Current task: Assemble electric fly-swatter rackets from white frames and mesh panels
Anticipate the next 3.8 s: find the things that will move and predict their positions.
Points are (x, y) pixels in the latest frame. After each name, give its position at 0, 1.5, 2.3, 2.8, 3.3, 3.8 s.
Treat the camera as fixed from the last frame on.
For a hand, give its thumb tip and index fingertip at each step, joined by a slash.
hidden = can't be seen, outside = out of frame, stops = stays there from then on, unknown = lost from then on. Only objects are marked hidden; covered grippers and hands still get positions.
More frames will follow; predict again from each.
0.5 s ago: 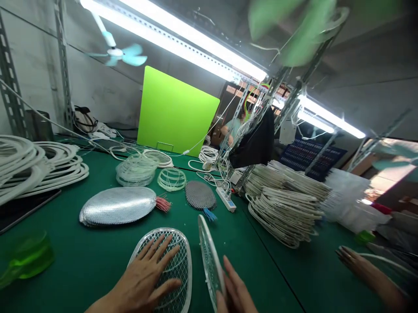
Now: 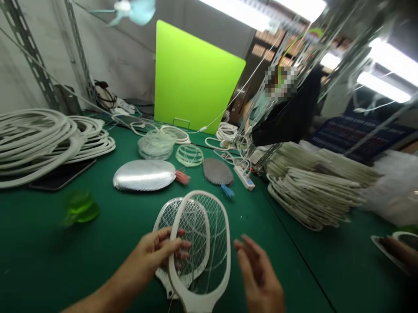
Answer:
white racket frame half with outer mesh: (201, 245) (181, 237) (181, 238) (182, 237) (185, 243) (183, 244)
left hand: (183, 237)/(185, 234) (158, 225)/(156, 229) (156, 226)/(152, 233) (155, 226)/(150, 235) (156, 236)/(152, 248) (156, 233)/(151, 242)
right hand: (238, 252)/(241, 238) (208, 237)/(209, 233) (209, 241)/(209, 244) (209, 241)/(208, 248) (212, 246)/(213, 251) (210, 245)/(213, 248)

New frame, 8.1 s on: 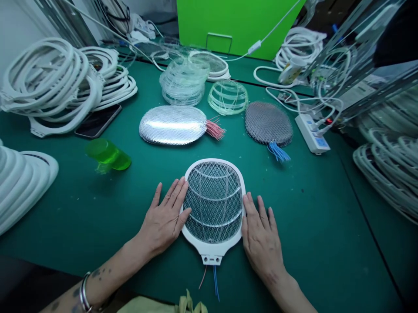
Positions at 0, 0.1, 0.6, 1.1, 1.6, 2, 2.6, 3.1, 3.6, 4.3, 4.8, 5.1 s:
small translucent green bottle: (109, 156) (109, 156) (109, 156) (109, 156) (109, 156) (109, 156) (110, 157) (194, 256) (193, 257) (235, 261) (170, 207) (187, 161)
left hand: (190, 210)/(190, 184) (190, 210)/(190, 184) (191, 212)/(190, 185) (206, 188)/(206, 163) (227, 165)/(236, 151) (268, 162)/(277, 146) (124, 161)/(103, 138) (201, 269)/(217, 238) (195, 269)/(214, 250) (244, 281)/(266, 258) (182, 217)/(179, 187) (197, 168)/(193, 142)
right hand: (244, 219)/(244, 196) (245, 219)/(244, 196) (212, 212)/(232, 184) (212, 212)/(231, 184) (213, 212)/(232, 185) (214, 212)/(233, 184) (211, 212)/(232, 184) (211, 213)/(232, 185) (211, 213)/(233, 184) (223, 208)/(229, 185) stops

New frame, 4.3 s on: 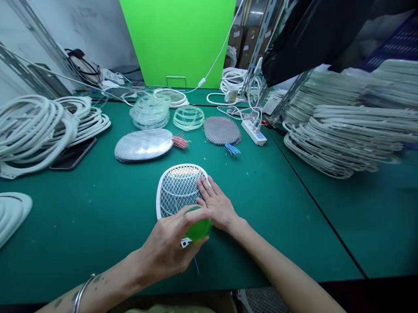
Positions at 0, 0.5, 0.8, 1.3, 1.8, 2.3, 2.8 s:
white racket frame half with outer mesh: (180, 191) (180, 191) (180, 191) (180, 191) (180, 191) (177, 198) (161, 202)
white racket half with mesh layers and wires: (180, 194) (180, 194) (180, 194) (180, 194) (180, 194) (178, 201) (163, 204)
small translucent green bottle: (197, 223) (143, 199) (154, 164) (205, 157) (150, 149) (97, 169) (97, 169)
left hand: (206, 237)/(215, 211) (154, 205)/(149, 182) (164, 168)/(158, 149) (205, 166)/(211, 146) (165, 159)/(152, 134) (137, 177)/(132, 162) (166, 183)/(168, 177)
right hand: (196, 199)/(197, 180) (195, 199)/(196, 179) (196, 199)/(196, 179) (199, 198)/(197, 183) (202, 196)/(214, 182) (203, 187)/(206, 181) (187, 187)/(188, 172)

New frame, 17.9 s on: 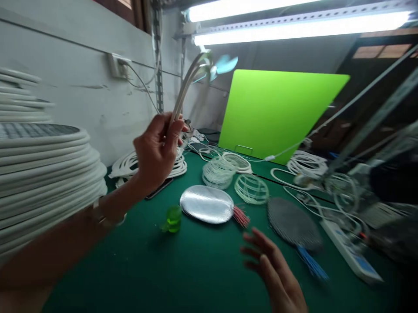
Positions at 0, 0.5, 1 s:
empty white racket frame: (187, 97) outside outside
empty white racket frame: (192, 99) outside outside
left hand: (180, 128)/(181, 124) (190, 266)/(190, 271) (184, 304)/(186, 268)

